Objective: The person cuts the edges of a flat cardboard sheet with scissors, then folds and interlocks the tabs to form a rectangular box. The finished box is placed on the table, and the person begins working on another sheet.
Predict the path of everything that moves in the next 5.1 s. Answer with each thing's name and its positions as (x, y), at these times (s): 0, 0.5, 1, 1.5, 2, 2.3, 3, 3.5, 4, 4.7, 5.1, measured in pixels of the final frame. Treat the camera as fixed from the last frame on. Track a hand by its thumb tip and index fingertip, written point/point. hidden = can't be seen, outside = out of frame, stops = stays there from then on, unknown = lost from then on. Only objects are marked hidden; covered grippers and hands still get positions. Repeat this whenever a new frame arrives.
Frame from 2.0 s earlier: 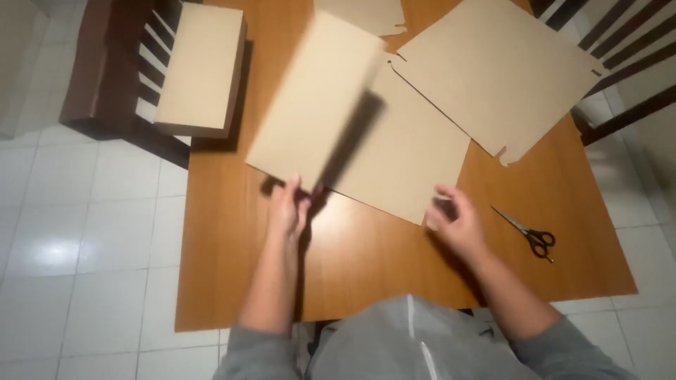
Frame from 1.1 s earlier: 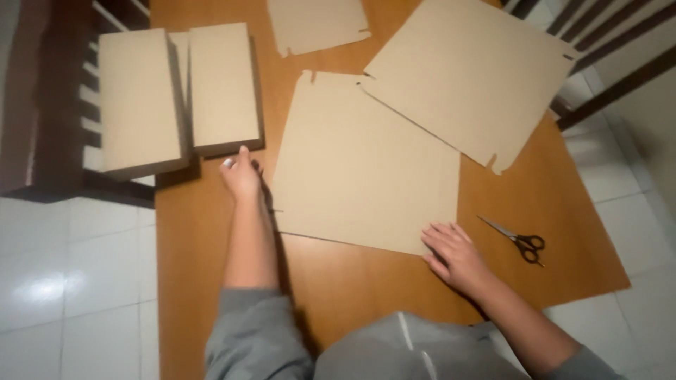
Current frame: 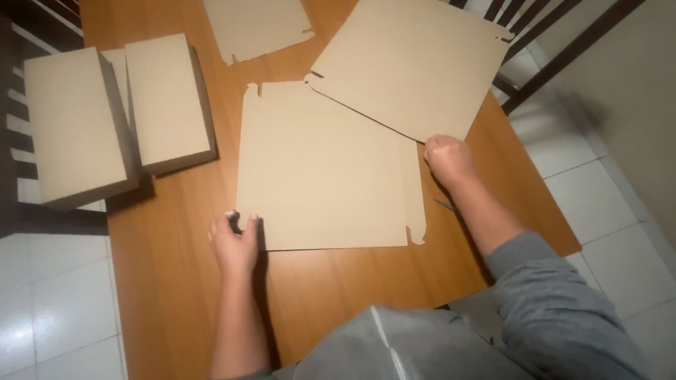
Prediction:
flat cardboard sheet with slits: (410, 65) (382, 140) (329, 173) stops
flat cardboard sheet: (330, 169) (330, 169) (330, 169) hidden hidden hidden hidden hidden hidden hidden (283, 255)
left hand: (255, 217)/(235, 216) (228, 216)/(227, 222) (230, 221)/(217, 222) (254, 236)/(239, 236) (262, 238)/(241, 237) (261, 236)/(242, 237) (246, 233)/(240, 224) (261, 241)/(238, 225) (268, 244)/(239, 227) (273, 261)/(239, 227) (271, 255)/(230, 228)
right hand: (431, 146)/(435, 150) (375, 223)/(374, 217) (391, 240)/(392, 228) (424, 193)/(432, 180) (432, 189)/(431, 180) (430, 191)/(434, 178) (422, 195)/(431, 177) (422, 194)/(431, 178) (433, 188)/(435, 176) (433, 190)/(433, 174) (438, 191)/(435, 177)

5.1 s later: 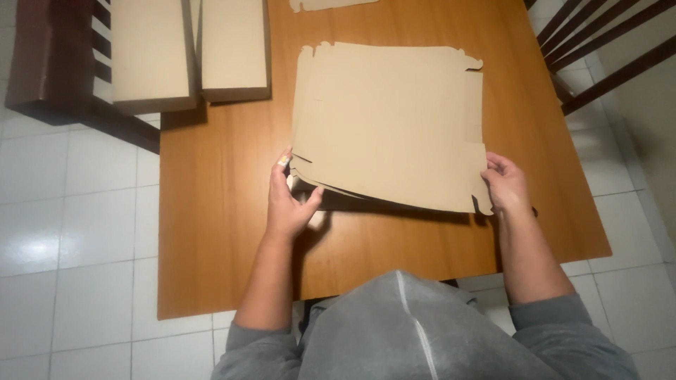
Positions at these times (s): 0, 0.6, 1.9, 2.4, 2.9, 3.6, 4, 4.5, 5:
flat cardboard sheet with slits: (389, 125) (382, 124) (388, 78) (388, 73) (375, 96) (367, 105) (362, 111) (347, 107) (355, 90)
flat cardboard sheet: (327, 194) (294, 173) hidden hidden outside (454, 126) (451, 199) stops
black-handled scissors: (533, 212) (533, 212) (533, 212) (533, 212) (533, 212) (518, 193) (510, 183) (517, 206) (516, 211)
left hand: (320, 188)/(289, 153) (326, 173)/(311, 161) (267, 120)/(255, 95) (283, 143)/(279, 130) (283, 159)/(283, 149) (371, 196)/(383, 202) (373, 190)/(386, 201) (367, 187)/(380, 193) (376, 184)/(390, 186)
right hand: (484, 170)/(483, 156) (467, 175)/(470, 159) (471, 126)/(469, 115) (464, 136)/(462, 123) (462, 146)/(462, 133) (455, 146)/(452, 134) (513, 184)/(521, 181) (521, 225)/(531, 219) (530, 226)/(537, 218)

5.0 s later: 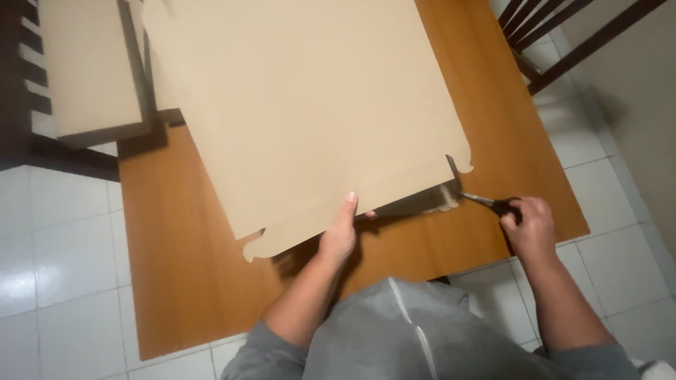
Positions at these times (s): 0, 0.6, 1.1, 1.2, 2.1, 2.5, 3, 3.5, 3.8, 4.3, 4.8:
flat cardboard sheet with slits: (317, 95) (316, 95) (314, 97) (314, 98) (313, 100) (315, 101) (330, 101) (335, 106) (335, 106) (347, 133) (343, 129)
black-handled scissors: (494, 205) (398, 236) (393, 232) (393, 233) (394, 235) (395, 241) (393, 232) (393, 225) (392, 227) (394, 219) (390, 244)
left hand: (350, 193)/(366, 193) (356, 195)/(374, 209) (356, 195)/(374, 205) (356, 196)/(375, 207) (357, 197)/(375, 202) (358, 197)/(376, 202) (361, 202)/(378, 212) (365, 204)/(380, 223) (365, 204)/(381, 219) (339, 203)/(350, 206) (345, 202)/(356, 208)
right hand: (509, 215)/(515, 206) (401, 259)/(398, 262) (392, 255)/(393, 258) (392, 255)/(393, 258) (391, 256)/(399, 261) (391, 259)/(400, 265) (392, 252)/(389, 256) (389, 241)/(380, 239) (387, 242)/(389, 249) (397, 228)/(387, 247) (391, 260)/(387, 270)

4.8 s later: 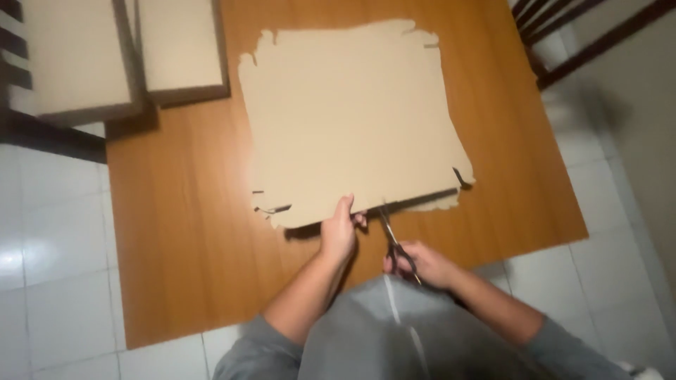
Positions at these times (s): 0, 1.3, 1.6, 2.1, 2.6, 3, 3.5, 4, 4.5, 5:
flat cardboard sheet with slits: (349, 123) (351, 123) (351, 122) (355, 124) (357, 123) (357, 121) (364, 126) (359, 121) (317, 105) (348, 139)
black-handled scissors: (394, 244) (385, 235) (387, 237) (384, 228) (386, 226) (386, 227) (388, 224) (386, 247) (493, 183) (491, 186)
left hand: (349, 198)/(360, 205) (355, 199)/(367, 207) (355, 198)/(367, 208) (360, 204)/(373, 215) (362, 204)/(373, 217) (363, 202)/(375, 217) (366, 206)/(377, 218) (342, 194)/(350, 201) (269, 180)/(262, 165) (225, 169)/(223, 149)
right hand: (394, 259)/(389, 268) (387, 244)/(387, 267) (387, 247)/(390, 265) (386, 238)/(381, 255) (387, 239)/(386, 256) (384, 240)/(385, 253) (388, 234)/(376, 239) (389, 266)/(386, 268) (481, 195)/(504, 193) (463, 134)/(456, 106)

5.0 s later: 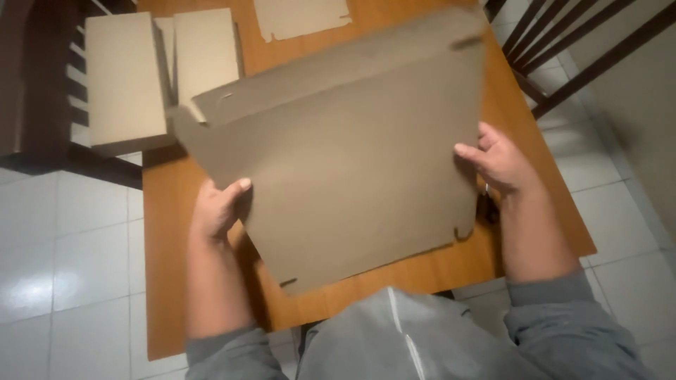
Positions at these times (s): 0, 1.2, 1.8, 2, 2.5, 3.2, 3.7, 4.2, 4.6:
flat cardboard sheet with slits: (354, 153) (360, 136) (343, 143) (346, 147) (343, 145) (345, 143) (352, 140) (349, 144) (348, 146)
black-handled scissors: (488, 206) (488, 206) (488, 206) (488, 206) (491, 192) (501, 211) (489, 237) (401, 234) (400, 236)
left hand: (243, 180)/(242, 163) (332, 206)/(328, 202) (342, 221)/(348, 216) (362, 208)/(369, 208) (362, 209)/(369, 208) (366, 206)/(373, 206) (366, 200)/(373, 199) (368, 205)/(378, 208) (368, 206)/(378, 210)
right hand: (459, 147)/(452, 123) (417, 165)/(415, 163) (409, 192)/(398, 187) (408, 200)/(394, 197) (476, 206)/(493, 199) (509, 225)/(520, 218) (483, 256)/(477, 256) (404, 244)/(403, 266) (405, 245)/(404, 267)

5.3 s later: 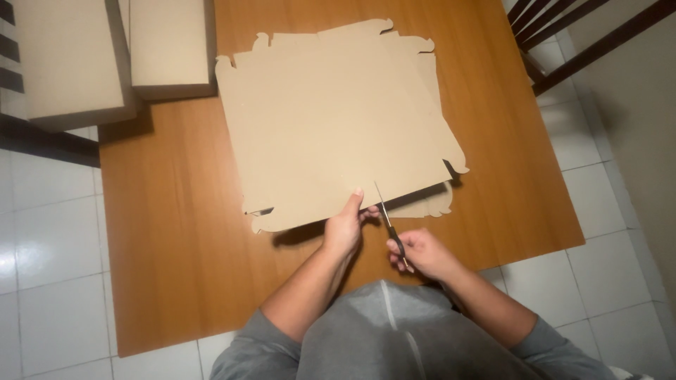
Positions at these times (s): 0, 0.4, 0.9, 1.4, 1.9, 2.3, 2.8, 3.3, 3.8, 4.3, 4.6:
flat cardboard sheet with slits: (336, 125) (343, 129) (345, 130) (352, 122) (355, 121) (354, 123) (354, 121) (360, 126) stops
black-handled scissors: (393, 231) (390, 215) (389, 215) (402, 220) (389, 230) (388, 230) (390, 233) (389, 222) stops
left hand: (358, 191)/(369, 195) (364, 197)/(375, 202) (364, 196)/(375, 201) (349, 196)/(358, 199) (354, 195)/(366, 203) (355, 197)/(365, 203) (357, 197)/(368, 204) (365, 204)/(376, 215) stops
right hand: (389, 243)/(394, 258) (390, 224)/(381, 234) (391, 225)/(389, 240) (410, 228)/(395, 248) (390, 242)/(388, 261) (388, 242)/(390, 260) (389, 248)/(393, 264) (391, 234)/(388, 251) (390, 234)/(390, 249) (392, 230)/(384, 243) (391, 229)/(383, 239)

